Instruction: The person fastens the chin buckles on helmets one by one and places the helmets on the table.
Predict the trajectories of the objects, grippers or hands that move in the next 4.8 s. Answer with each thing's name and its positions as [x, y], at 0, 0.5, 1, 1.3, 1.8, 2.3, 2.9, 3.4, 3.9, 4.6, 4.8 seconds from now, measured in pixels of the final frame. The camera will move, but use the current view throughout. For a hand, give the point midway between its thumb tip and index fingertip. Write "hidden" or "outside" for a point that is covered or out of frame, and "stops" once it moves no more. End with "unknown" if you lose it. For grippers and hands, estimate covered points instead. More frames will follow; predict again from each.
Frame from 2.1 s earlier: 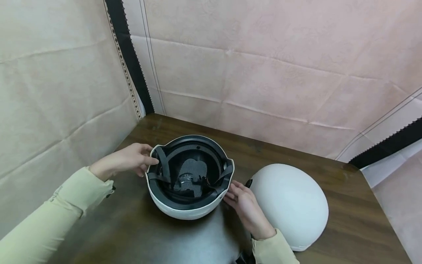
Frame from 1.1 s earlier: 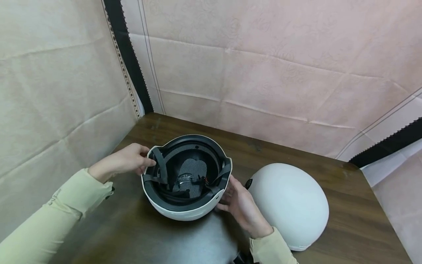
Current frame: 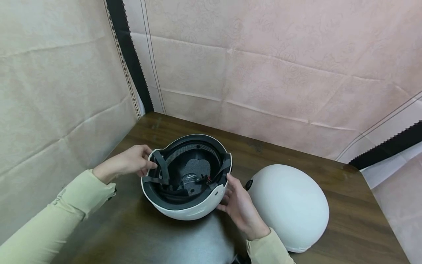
left hand: [154, 162] [155, 168] [158, 160] [158, 160] [159, 164] [160, 160] [199, 157] [197, 157] [199, 160] [194, 157] [195, 157]
right hand: [222, 174] [222, 173] [223, 175] [220, 177] [219, 178] [220, 175] [218, 176] [217, 177] [217, 177] [211, 177] [213, 175]

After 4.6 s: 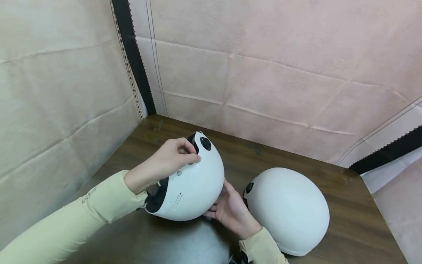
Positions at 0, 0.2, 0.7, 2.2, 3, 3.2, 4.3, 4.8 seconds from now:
white helmet: [189, 180] [189, 179] [191, 179] [190, 174] [188, 173] [188, 172] [186, 172] [185, 172]
left hand: [195, 157] [196, 157] [192, 157] [181, 160] [184, 160] [186, 163] [195, 173] [196, 172]

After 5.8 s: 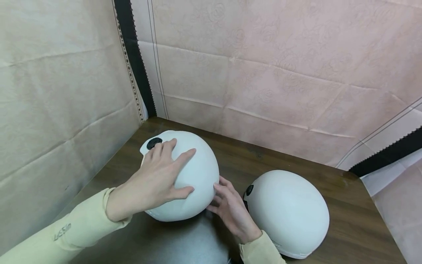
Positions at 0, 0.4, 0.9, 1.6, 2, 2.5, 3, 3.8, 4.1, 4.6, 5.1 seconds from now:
white helmet: [179, 176] [180, 177] [184, 176] [190, 177] [190, 178] [188, 180] [185, 182] [183, 186] [183, 188] [184, 186] [187, 185]
left hand: [191, 170] [190, 163] [189, 162] [189, 161] [188, 160] [186, 158] [184, 160] [181, 161] [180, 161] [181, 160] [183, 158]
right hand: [213, 179] [214, 175] [218, 172] [220, 171] [219, 169] [214, 176] [210, 177] [206, 176] stops

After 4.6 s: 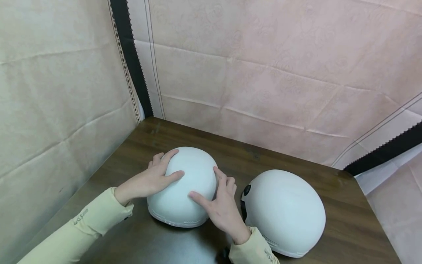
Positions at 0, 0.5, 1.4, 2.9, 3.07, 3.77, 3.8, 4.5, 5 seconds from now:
white helmet: [183, 187] [185, 185] [190, 183] stops
left hand: [179, 161] [181, 159] [185, 156] [266, 188] [265, 189] [270, 188] [270, 188] [271, 189] [275, 188]
right hand: [202, 179] [204, 178] [236, 172] [323, 204] [322, 204] [318, 204] [318, 204] [320, 202] [320, 199]

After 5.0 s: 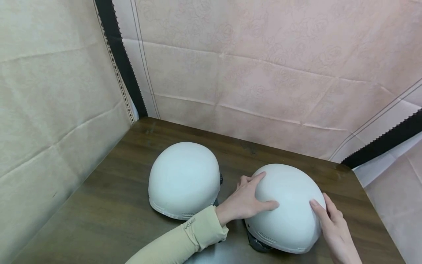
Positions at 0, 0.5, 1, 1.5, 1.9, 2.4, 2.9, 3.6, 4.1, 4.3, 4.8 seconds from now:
white helmet: [285, 208] [287, 208] [289, 208] [292, 207] [295, 207] stops
left hand: [271, 186] [272, 186] [275, 186] [275, 186] [275, 185] [273, 185] [272, 187] [273, 186] [278, 187] [276, 187] [281, 188]
right hand: [317, 195] [321, 196] [319, 198] [319, 198] [318, 195] [316, 194] [315, 194] [312, 195] [308, 199] [306, 199] [304, 201]

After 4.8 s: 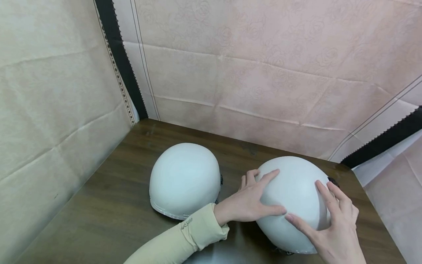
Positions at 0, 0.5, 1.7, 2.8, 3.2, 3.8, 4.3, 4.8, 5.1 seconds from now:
white helmet: [295, 205] [297, 205] [298, 202] [295, 199] [293, 198] [288, 201] [286, 199] [283, 201] [283, 203]
left hand: [280, 187] [281, 188] [279, 183] [271, 182] [269, 183] [266, 180] [265, 176] [269, 175] [270, 177]
right hand: [303, 200] [301, 201] [314, 196] [312, 197] [304, 197] [316, 196] [307, 198] [296, 202] [293, 201]

